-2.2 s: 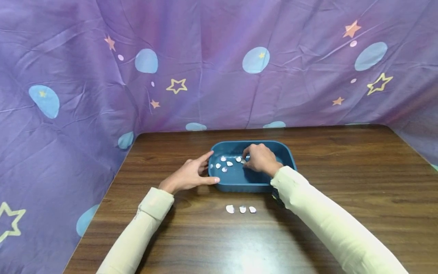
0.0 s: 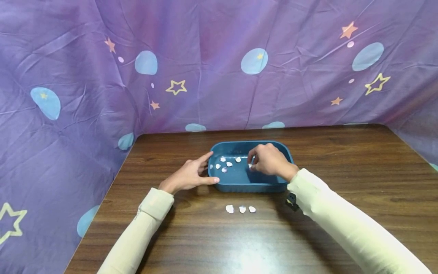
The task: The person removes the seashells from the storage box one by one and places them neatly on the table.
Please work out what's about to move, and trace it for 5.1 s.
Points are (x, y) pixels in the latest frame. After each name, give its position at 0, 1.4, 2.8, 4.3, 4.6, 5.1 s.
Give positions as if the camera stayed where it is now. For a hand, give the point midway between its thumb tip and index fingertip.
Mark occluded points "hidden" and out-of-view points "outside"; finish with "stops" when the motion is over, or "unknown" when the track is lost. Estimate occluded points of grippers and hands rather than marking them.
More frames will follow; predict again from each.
white seashell: (251, 166) (262, 190) (263, 209) stops
right hand: (255, 166) (265, 190) (265, 210) (238, 158) (242, 158) (243, 159)

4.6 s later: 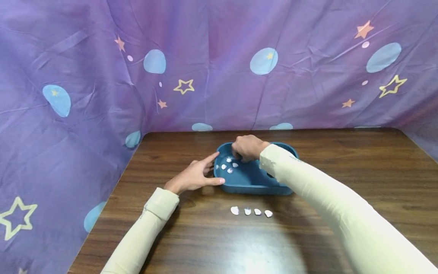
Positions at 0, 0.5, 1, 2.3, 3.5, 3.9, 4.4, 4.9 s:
white seashell: (245, 161) (245, 162) (245, 162) (244, 164) (272, 200) (280, 210) stops
right hand: (249, 160) (250, 160) (250, 161) (249, 161) (274, 196) (284, 207) stops

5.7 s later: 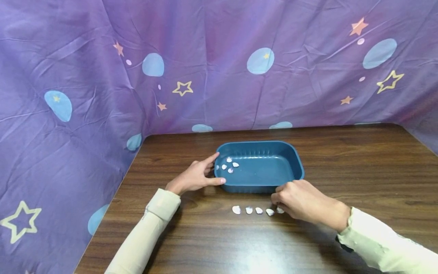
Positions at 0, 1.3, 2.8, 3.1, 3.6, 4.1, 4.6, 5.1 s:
white seashell: (235, 164) (235, 164) (234, 164) (235, 163) (233, 166) (236, 177) (238, 198) (236, 215)
right hand: (285, 204) (243, 159) (241, 165) (241, 162) (239, 166) (240, 178) (242, 200) (241, 214)

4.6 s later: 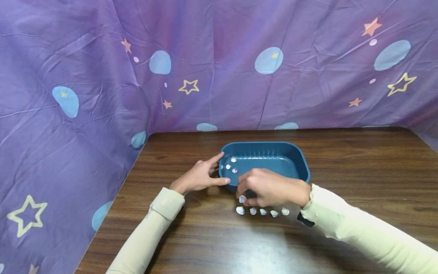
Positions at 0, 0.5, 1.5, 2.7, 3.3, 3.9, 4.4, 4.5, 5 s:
white seashell: (242, 199) (240, 216) (240, 221) stops
right hand: (247, 201) (245, 215) (246, 219) (246, 199) (242, 163) (240, 159) (242, 161) stops

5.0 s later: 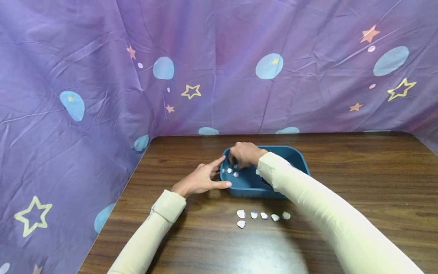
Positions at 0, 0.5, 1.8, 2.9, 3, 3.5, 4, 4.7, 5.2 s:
white seashell with gray markings: (235, 166) (238, 165) (250, 182) (254, 224) stops
right hand: (242, 167) (245, 166) (254, 182) (262, 222) (263, 221) (261, 222) (258, 219) (246, 179) (245, 177)

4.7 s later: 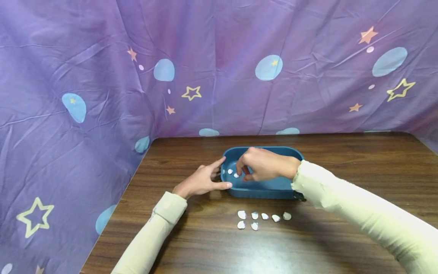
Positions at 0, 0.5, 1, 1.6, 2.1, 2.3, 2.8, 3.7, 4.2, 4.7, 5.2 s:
purple and white seashell: (236, 175) (236, 175) (236, 175) (236, 176) (237, 176) (240, 174) (246, 173) (261, 207) (267, 226) stops
right hand: (246, 179) (245, 178) (243, 175) (242, 174) (243, 173) (246, 172) (250, 171) (265, 202) (274, 219) (275, 218) (266, 206)

